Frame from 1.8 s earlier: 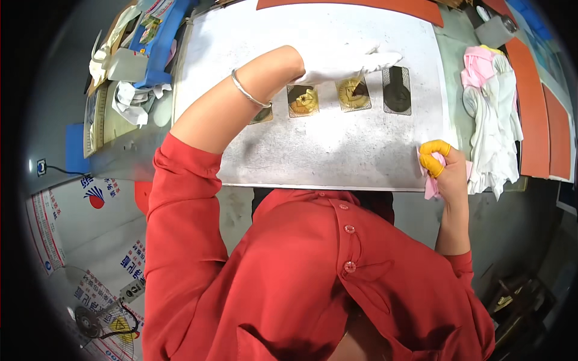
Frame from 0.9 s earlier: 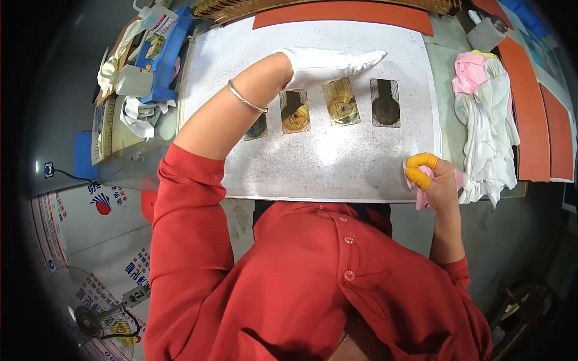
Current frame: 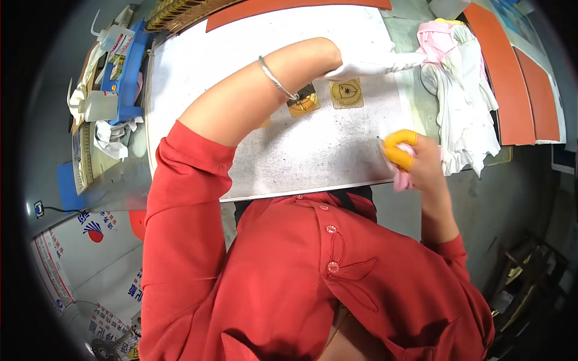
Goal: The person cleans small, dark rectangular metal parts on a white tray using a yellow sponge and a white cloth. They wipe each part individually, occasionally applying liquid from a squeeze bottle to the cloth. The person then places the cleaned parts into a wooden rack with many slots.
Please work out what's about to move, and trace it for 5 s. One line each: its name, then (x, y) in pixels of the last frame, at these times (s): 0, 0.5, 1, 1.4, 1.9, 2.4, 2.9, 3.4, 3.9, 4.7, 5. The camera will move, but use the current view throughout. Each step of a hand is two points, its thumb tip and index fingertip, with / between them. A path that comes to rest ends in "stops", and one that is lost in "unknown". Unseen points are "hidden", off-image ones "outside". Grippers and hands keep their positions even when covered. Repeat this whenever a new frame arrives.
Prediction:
small pink cloth: (400, 176) (529, 116) (526, 112) (522, 108) stops
white wiping cloth: (454, 125) (454, 125) (454, 125) (452, 141) (343, 206) (294, 205) (248, 196) (97, 180) (98, 101) (89, 97) (96, 78)
round pale gray pad: (428, 79) (428, 79) (428, 79) (433, 84) (345, 144) (318, 161) (199, 194) (106, 157) (94, 62) (83, 71) (85, 57)
left hand: (422, 68)/(402, 63) (413, 42)/(389, 44) (398, 40)/(378, 38) (353, 152)/(345, 111) (381, 167)/(378, 113) (318, 189)/(317, 172) (241, 212)/(203, 143) (89, 158)/(119, 125) (111, 99)/(93, 109) (113, 100)/(101, 103) (113, 98)/(100, 102)
right hand: (385, 152)/(386, 150) (527, 89)/(527, 83) (507, 69)/(509, 61) (438, 90)/(442, 75) (372, 147)/(376, 126) (322, 184)/(322, 138) (234, 171)/(250, 177) (116, 146)/(113, 139) (96, 50)/(92, 51) (83, 63)/(79, 64) (84, 45)/(80, 53)

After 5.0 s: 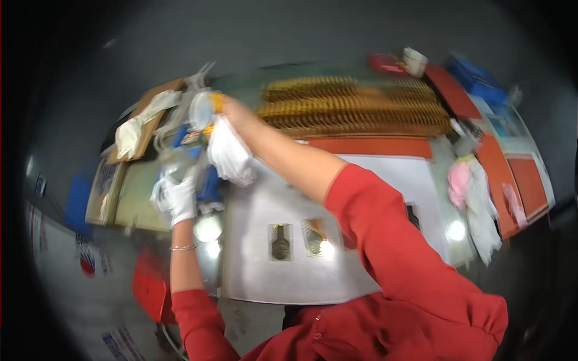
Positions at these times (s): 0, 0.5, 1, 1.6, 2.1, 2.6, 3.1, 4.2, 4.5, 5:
white wiping cloth: (229, 152) (489, 246) (476, 244) (464, 258) (423, 246) (425, 259) (428, 275) (404, 269) (406, 278) (385, 270)
round pale gray pad: (201, 111) (487, 214) (473, 221) (453, 231) (402, 206) (405, 220) (410, 241) (376, 226) (381, 242) (354, 228)
translucent squeeze bottle: (176, 167) (183, 177) stops
left hand: (196, 171)/(175, 165) (453, 190)/(463, 175) (466, 188)/(475, 182) (406, 233)/(403, 196) (398, 235)/(389, 200) (399, 235)/(395, 199) (395, 244)/(393, 198) (367, 241)/(363, 206) (368, 251)/(363, 205) (338, 250)/(322, 211)
right hand: (207, 99)/(197, 102) (476, 206)/(474, 205) (471, 222)/(474, 216) (444, 231)/(446, 220) (398, 204)/(403, 199) (401, 223)/(409, 218) (405, 244)/(413, 240) (375, 230)/(381, 226) (380, 246)/(387, 240) (356, 225)/(361, 215)

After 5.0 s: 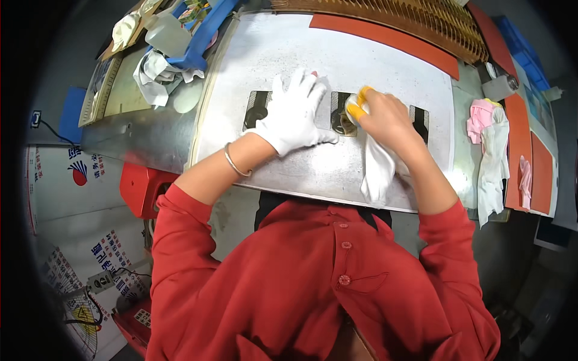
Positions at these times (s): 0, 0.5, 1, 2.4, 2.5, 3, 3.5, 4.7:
white wiping cloth: (378, 169) (366, 170) (365, 197) (333, 192) (334, 197) (298, 143) (289, 177) (433, 213)
round pale gray pad: (353, 107) (340, 106) (338, 144) (304, 147) (303, 156) (268, 90) (255, 118) hidden
dark rectangular metal plate: (257, 110) (257, 110) (257, 110) (257, 110) (257, 110) (257, 110) (257, 110) (274, 40)
left hand: (329, 135)/(321, 85) (334, 135)/(334, 87) (324, 147)/(332, 86) (286, 143)/(294, 82) (276, 137)/(281, 74) (256, 133)/(250, 84) (251, 136)/(255, 87) (275, 66)/(269, 16)
right hand: (358, 110)/(366, 102) (341, 112)/(353, 109) (345, 150)/(351, 146) (306, 150)/(317, 145) (303, 157)/(313, 148) (268, 92)/(277, 87) (260, 126)/(267, 119) (463, 180)/(463, 180)

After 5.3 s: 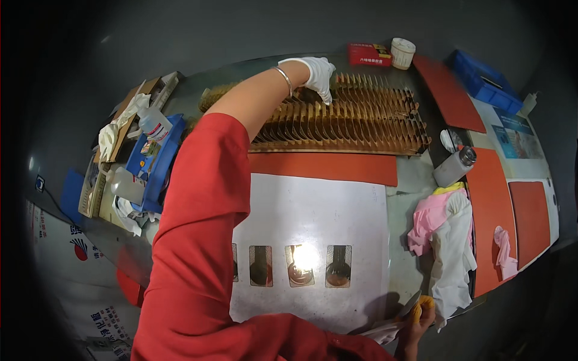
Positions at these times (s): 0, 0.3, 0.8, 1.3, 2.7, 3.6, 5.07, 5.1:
white wiping cloth: (381, 332) (380, 333) (378, 328) (377, 328) (385, 327) (380, 330) (369, 333) (365, 332)
round pale gray pad: hidden hidden (410, 299) (411, 297) (418, 292) (411, 300) (366, 292) (357, 287)
dark rectangular metal plate: (261, 265) (261, 265) (261, 265) (261, 265) (261, 265) (260, 278) hidden hidden
left hand: (326, 103)/(330, 66) (330, 94)/(340, 66) (299, 283)/(301, 240) (298, 282)/(297, 231) (252, 286)/(252, 235) (261, 294)/(260, 251) (311, 250)/(328, 230) (313, 257)/(328, 237)
right hand: (414, 304)/(415, 300) (417, 304)/(418, 299) (418, 295)/(418, 288) (415, 298)/(416, 292) (425, 293)/(424, 285) (419, 298)/(418, 294) (367, 293)/(377, 288) (357, 290)/(367, 288)

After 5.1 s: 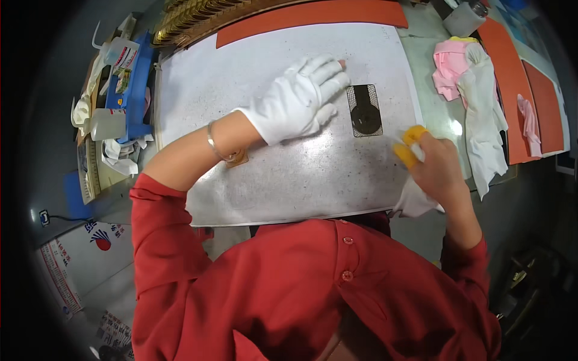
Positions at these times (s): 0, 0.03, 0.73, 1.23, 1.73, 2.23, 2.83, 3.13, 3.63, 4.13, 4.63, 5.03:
white wiping cloth: (415, 199) (411, 197) (384, 194) (428, 201) (430, 199) (429, 197) (426, 200) (427, 198) (425, 196) (432, 199) stops
round pale gray pad: (404, 144) (392, 138) (362, 140) (447, 157) (449, 148) (448, 151) (446, 153) (449, 146) (448, 148) (450, 155) stops
dark rectangular metal plate: (237, 157) (237, 157) (237, 157) (231, 141) (235, 150) outside hidden hidden hidden hidden hidden hidden
dark rectangular metal plate: (365, 110) (365, 110) (365, 110) (365, 110) (365, 110) (365, 110) (365, 110) (365, 111) (370, 119) outside hidden hidden
left hand: (329, 96)/(345, 69) (333, 106)/(347, 79) (339, 108)/(353, 80) (245, 163)/(222, 98) (244, 170)/(224, 125) outside outside (361, 137)/(361, 80) (369, 139)/(368, 87) outside outside outside
right hand: (405, 145)/(415, 139) (393, 142)/(404, 138) (365, 142)/(377, 140) (448, 150)/(449, 144) (451, 144)/(451, 140) (448, 148)/(448, 147) (451, 150)/(451, 145) (452, 144)/(450, 138) (450, 142)/(450, 139) (455, 151)/(454, 150) stops

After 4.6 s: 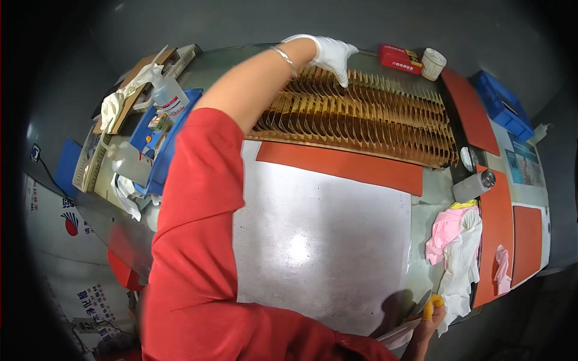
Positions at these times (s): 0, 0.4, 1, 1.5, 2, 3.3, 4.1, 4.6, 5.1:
white wiping cloth: (399, 334) (398, 332) (398, 333) (396, 334) (397, 332) (397, 325) (413, 320) (418, 320) (419, 320)
round pale gray pad: (422, 303) (422, 300) (421, 301) (421, 303) (423, 299) (425, 291) (436, 286) (441, 286) (442, 285)
dark rectangular metal plate: hidden hidden hidden hidden (315, 48) (356, 269) stops
left hand: (342, 85)/(353, 49) (306, 97)/(321, 60) (328, 102)/(341, 62) (336, 98)/(339, 66) (323, 69)/(314, 34) (282, 275)/(307, 232) (226, 276)/(224, 221) (210, 243)/(218, 231) (207, 239)/(220, 227)
right hand: (427, 301)/(426, 301) (428, 301)/(427, 297) (428, 300)/(427, 297) (426, 302)/(425, 300) (428, 298)/(428, 297) (431, 289)/(429, 284) (444, 285)/(443, 277) stops

